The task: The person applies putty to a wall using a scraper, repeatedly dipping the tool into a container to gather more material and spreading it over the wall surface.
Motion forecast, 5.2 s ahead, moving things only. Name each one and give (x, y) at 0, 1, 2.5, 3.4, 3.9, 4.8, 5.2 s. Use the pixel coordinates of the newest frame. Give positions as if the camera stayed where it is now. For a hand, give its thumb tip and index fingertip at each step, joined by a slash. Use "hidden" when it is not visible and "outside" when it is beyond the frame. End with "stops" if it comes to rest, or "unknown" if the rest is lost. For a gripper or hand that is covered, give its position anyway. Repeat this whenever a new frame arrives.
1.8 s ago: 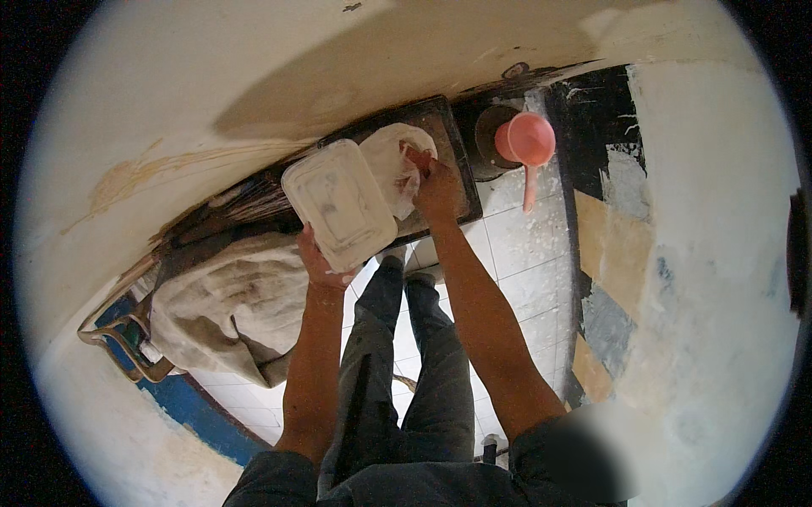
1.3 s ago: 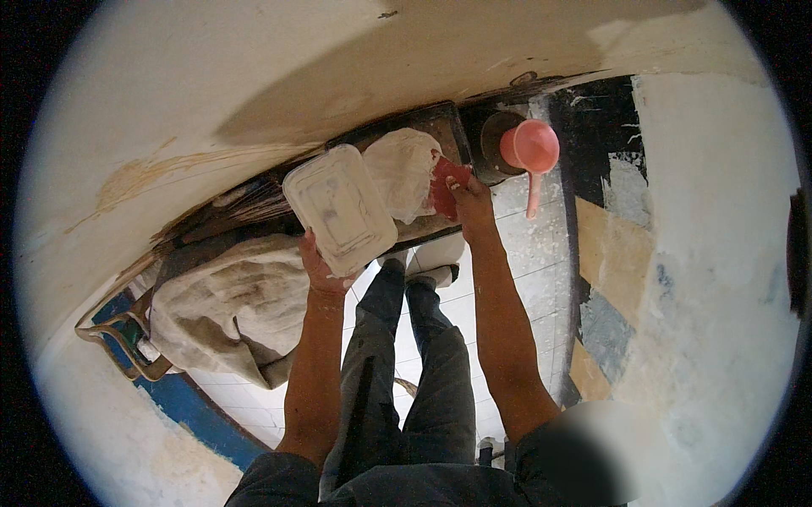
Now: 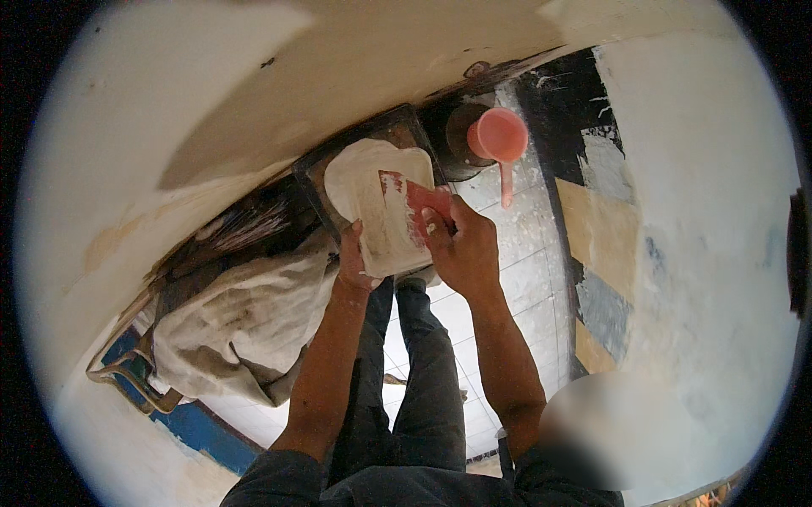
translucent plastic putty container: (393, 213) (430, 194) (499, 167) (501, 170) (495, 170) (482, 168) (481, 169)
red putty scraper: (416, 205) (468, 187) (522, 142) (524, 144) (518, 142) (503, 139) (503, 141)
pink water dipper: (500, 136) (491, 138) (561, 211) (562, 212) (561, 212) (560, 212) (552, 210)
left hand: (354, 222)/(382, 203) (400, 202)/(413, 187) (495, 191)/(484, 173) (496, 191)/(489, 174) (491, 191)/(484, 175) (474, 191)/(469, 176) (475, 192)/(468, 176)
right hand: (434, 212)/(438, 194) (484, 176)/(498, 173) (539, 255)/(540, 253) (538, 258)/(543, 258) (536, 256)/(542, 259) (534, 259)/(538, 258) (530, 260)/(537, 263)

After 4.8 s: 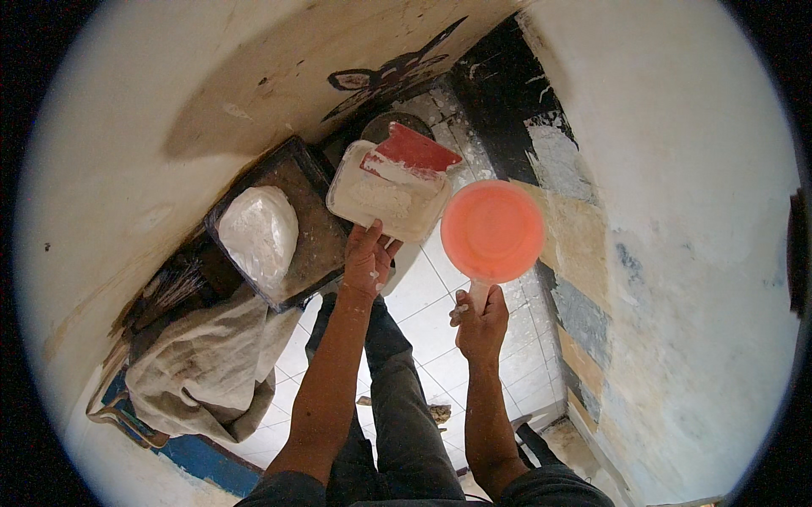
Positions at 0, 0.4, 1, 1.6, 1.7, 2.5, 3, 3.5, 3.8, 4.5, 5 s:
translucent plastic putty container: (387, 193) (387, 194) (387, 195) (382, 196) (381, 193) (386, 190) (360, 197) (347, 211) (350, 203) (372, 199) (392, 196)
red putty scraper: (410, 153) (410, 156) (410, 155) (404, 159) (404, 154) (408, 151) (377, 155) (369, 172) (373, 163) (396, 174) (417, 197)
pink water dipper: (492, 232) (479, 232) (480, 232) (491, 232) (486, 232) (486, 229) (453, 187) (403, 143) (411, 139) (414, 132) (414, 132)
left hand: (377, 223)/(375, 204) (379, 225)/(375, 204) (378, 224)/(377, 205) (372, 226)/(369, 207) (372, 224)/(371, 205) (375, 220)/(375, 202) (347, 227)/(347, 208) (330, 242)/(334, 220) (332, 236)/(333, 211) (359, 227)/(362, 211) (375, 224)/(381, 205)
right hand: (460, 294)/(467, 292) (455, 296)/(465, 299) (457, 293)/(466, 293) (466, 297)/(467, 289) (463, 298)/(465, 292) (461, 296)/(463, 291) (433, 238)/(442, 237) (398, 189)/(411, 178) (409, 196)/(423, 185) (414, 192)/(424, 181) (430, 218)/(442, 218)

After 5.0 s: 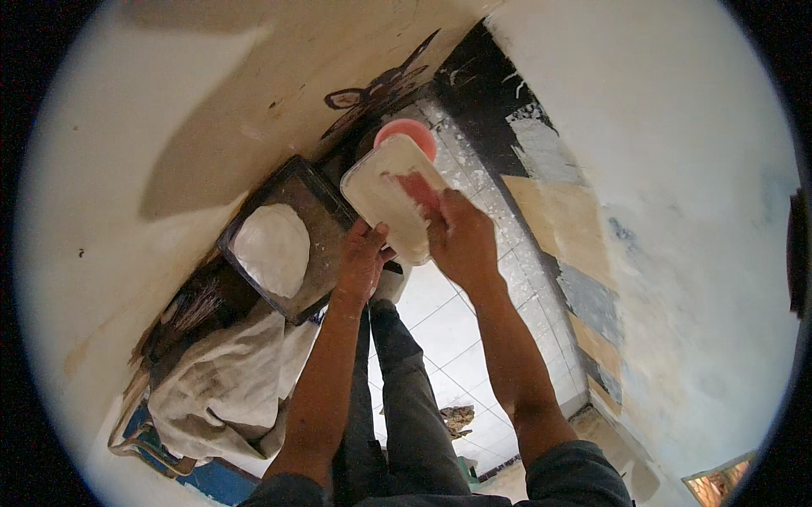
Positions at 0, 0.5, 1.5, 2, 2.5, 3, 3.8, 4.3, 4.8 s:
translucent plastic putty container: (395, 199) (415, 191) (405, 203) (405, 201) (396, 206) (400, 207) (426, 204) (486, 241) (579, 306)
red putty scraper: (417, 194) (442, 187) (442, 190) (408, 198) (431, 193) (448, 191) (423, 242) (499, 311) (661, 427)
left hand: (382, 225)/(385, 209) (400, 217)/(401, 205) (392, 227)/(395, 213) (388, 229)/(393, 207) (381, 229)/(388, 213) (379, 229)/(387, 213) (393, 244)/(402, 225) (424, 290)/(438, 252) (530, 340)/(539, 298)
right hand: (431, 211)/(441, 210) (454, 213)/(459, 205) (451, 217)/(461, 219) (432, 216)/(441, 215) (449, 216)/(453, 211) (456, 212)/(464, 213) (439, 272)/(457, 268) (503, 359)/(512, 337) (633, 469)/(641, 422)

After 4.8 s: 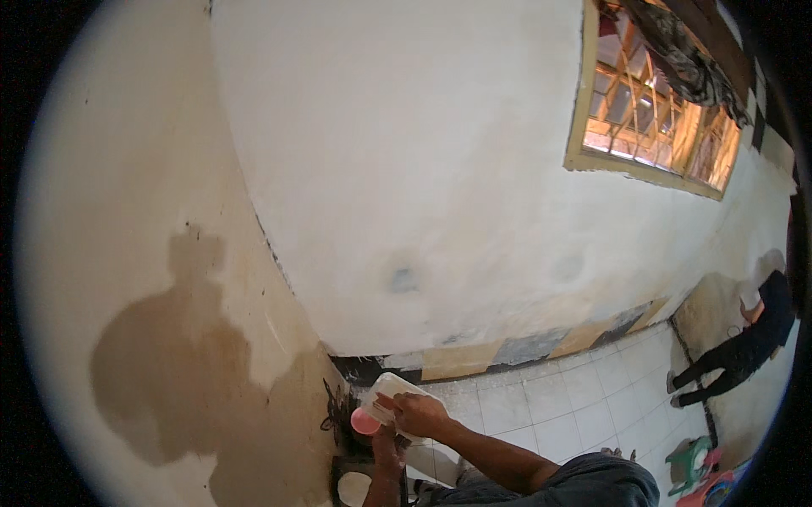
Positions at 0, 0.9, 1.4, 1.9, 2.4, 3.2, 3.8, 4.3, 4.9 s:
translucent plastic putty container: (398, 403) (477, 370) (536, 346) (575, 337) (584, 337) (563, 336) (557, 330) (571, 315) (594, 312)
red putty scraper: (386, 404) (482, 360) (546, 331) (586, 321) (601, 319) (581, 319) (561, 318) (578, 298) (603, 300)
left hand: (390, 421)/(392, 413) (468, 383)/(470, 379) (527, 357)/(528, 354) (567, 345)/(565, 342) (576, 342)/(573, 343) (553, 343)/(551, 342) (551, 338)/(550, 336) (566, 322)/(563, 321) (594, 323)/(589, 320)
right hand: (394, 413)/(397, 406) (493, 372)/(496, 366) (555, 343)/(556, 339) (593, 330)/(594, 327) (606, 327)/(609, 326) (584, 325)/(586, 325) (570, 327)/(575, 324) (584, 308)/(587, 307) (611, 307)/(609, 304)

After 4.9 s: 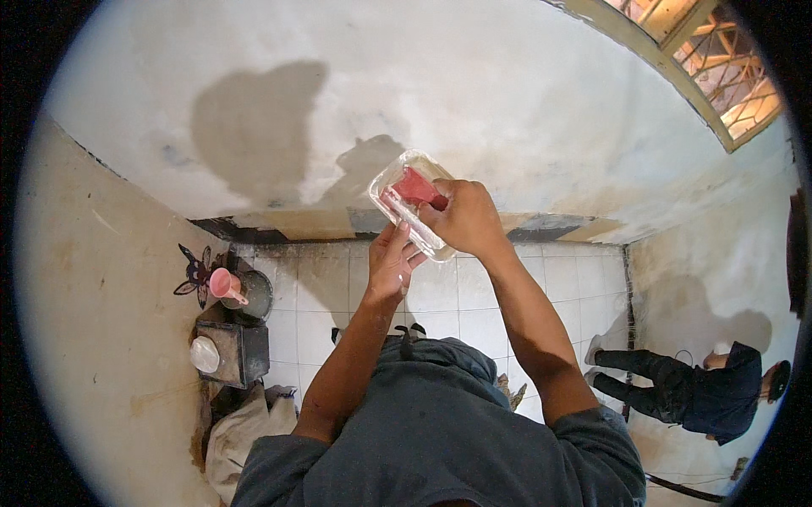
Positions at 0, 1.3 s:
translucent plastic putty container: (416, 205) (442, 225)
red putty scraper: (411, 191) (449, 204)
left hand: (401, 225)/(410, 216) (428, 243)/(430, 232)
right hand: (422, 210)/(431, 202) (457, 228)/(464, 224)

